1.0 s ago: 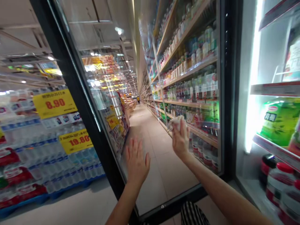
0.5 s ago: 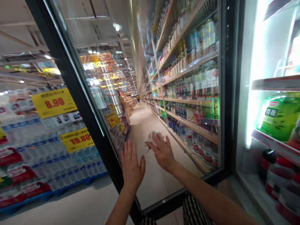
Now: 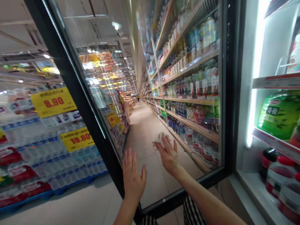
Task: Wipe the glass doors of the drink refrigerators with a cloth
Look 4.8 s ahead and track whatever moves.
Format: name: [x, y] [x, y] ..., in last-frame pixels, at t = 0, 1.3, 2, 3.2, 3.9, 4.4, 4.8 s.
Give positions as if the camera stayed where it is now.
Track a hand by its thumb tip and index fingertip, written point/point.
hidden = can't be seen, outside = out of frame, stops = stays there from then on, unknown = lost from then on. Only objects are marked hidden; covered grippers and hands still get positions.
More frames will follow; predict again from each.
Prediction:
white cleaning cloth: [161, 141] [120, 105] [167, 108] [182, 112] [199, 125] [182, 133] [186, 137]
left hand: [142, 164]/[136, 151] [127, 153]/[114, 140] [147, 136]/[142, 121] [151, 135]/[144, 121] [153, 149]/[149, 135] [153, 157]/[151, 143] [150, 167]/[148, 154]
right hand: [166, 147]/[160, 139] [127, 126]/[119, 118] [173, 115]/[167, 109] [187, 122]/[182, 114] [192, 135]/[193, 125] [179, 145]/[178, 134] [180, 150]/[180, 138]

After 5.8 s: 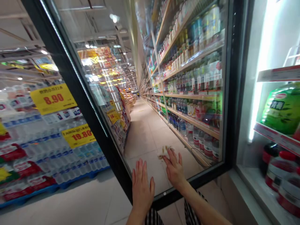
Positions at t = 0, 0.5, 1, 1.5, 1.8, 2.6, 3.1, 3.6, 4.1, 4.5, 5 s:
white cleaning cloth: [166, 153] [179, 130] [165, 135] [154, 127] [162, 121] [166, 127] [186, 112] [179, 115] [192, 110] [210, 97] [187, 85]
left hand: [148, 175]/[145, 161] [149, 165]/[144, 152] [150, 161]/[146, 148] [149, 156]/[144, 143] [148, 156]/[143, 144] [147, 148]/[143, 135] [148, 147]/[143, 135] [153, 145]/[149, 131] [158, 134]/[155, 121] unknown
right hand: [172, 161]/[166, 150] [173, 147]/[173, 134] [167, 146]/[164, 136] [152, 140]/[148, 132] [163, 127]/[160, 119] [167, 133]/[162, 126] [176, 122]/[177, 111] [180, 121]/[180, 111] [191, 118]/[191, 108] [205, 103]/[210, 92] [189, 93]/[186, 83]

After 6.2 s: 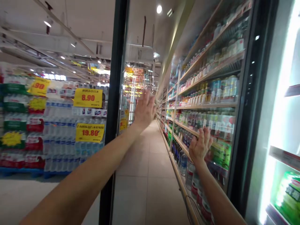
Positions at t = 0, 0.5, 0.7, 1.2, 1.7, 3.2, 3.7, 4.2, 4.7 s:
white cleaning cloth: [150, 100] [146, 102] [161, 144] [161, 123] [186, 110] [203, 153] [179, 133] [161, 161] [139, 148]
left hand: [159, 109]/[160, 99] [154, 117]/[158, 107] [154, 142]/[165, 142] [159, 132]/[168, 126] [189, 127]/[195, 121] [200, 160]/[207, 157] [178, 150]/[186, 146] [160, 164]/[169, 160] [139, 152]/[146, 146]
right hand: [194, 137]/[200, 128] [190, 139]/[194, 129] [190, 139]/[194, 129] [190, 140]/[194, 130] [211, 146]/[217, 135] [220, 163]/[223, 151] [202, 155]/[206, 144] [185, 150]/[188, 139] [184, 152]/[187, 141]

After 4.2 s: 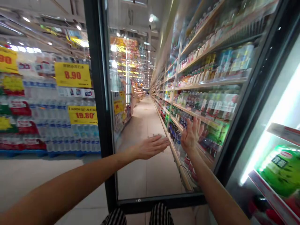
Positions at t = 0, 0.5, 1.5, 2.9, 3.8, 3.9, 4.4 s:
white cleaning cloth: [159, 141] [136, 129] [158, 124] [177, 97] [153, 112] [145, 102] [134, 91]
left hand: [158, 143]/[168, 140] [136, 133]/[144, 126] [154, 126]/[165, 121] [178, 114]/[186, 108] [150, 115]/[160, 109] [143, 108]/[152, 100] [138, 108]/[145, 100]
right hand: [185, 129]/[188, 119] [183, 131]/[187, 121] [183, 131]/[187, 121] [193, 134]/[201, 124] [180, 127]/[183, 116] stops

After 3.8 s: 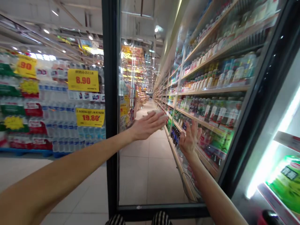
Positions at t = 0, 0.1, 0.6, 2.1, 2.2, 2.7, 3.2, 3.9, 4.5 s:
white cleaning cloth: [158, 117] [151, 108] [141, 98] [171, 123] [171, 99] [182, 112] [187, 134] [177, 119] [197, 119]
left hand: [155, 121]/[165, 115] [149, 114]/[158, 106] [144, 114]/[151, 106] [167, 128]/[178, 124] [170, 117]/[180, 110] [181, 123]/[190, 119] [184, 138]/[194, 135] [165, 133]/[168, 119] [165, 133]/[169, 119]
right hand: [183, 133]/[187, 122] [182, 133]/[185, 122] [181, 133]/[184, 122] [189, 134]/[194, 124] [191, 134]/[196, 124] [196, 135]/[203, 125] [199, 136]/[205, 126] [187, 119]/[186, 109] [197, 125]/[197, 115]

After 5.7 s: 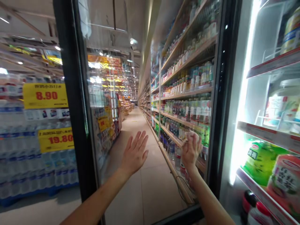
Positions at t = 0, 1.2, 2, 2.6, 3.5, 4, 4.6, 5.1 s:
white cleaning cloth: [192, 139] [192, 150] [157, 164] [160, 166] [161, 169] [153, 174] [155, 180] [142, 182]
left hand: [147, 150]/[149, 136] [139, 171]/[142, 157] [134, 180]/[137, 166] [135, 185]/[138, 171] [131, 191]/[135, 176] [125, 196]/[129, 181] [122, 197]/[124, 183] [118, 199]/[118, 184]
right hand: [185, 145]/[187, 136] [184, 157]/[188, 147] [157, 171]/[154, 162] [163, 173]/[159, 164] [162, 177]/[158, 168] [155, 182]/[151, 173] [157, 185]/[152, 176] [144, 187]/[138, 179]

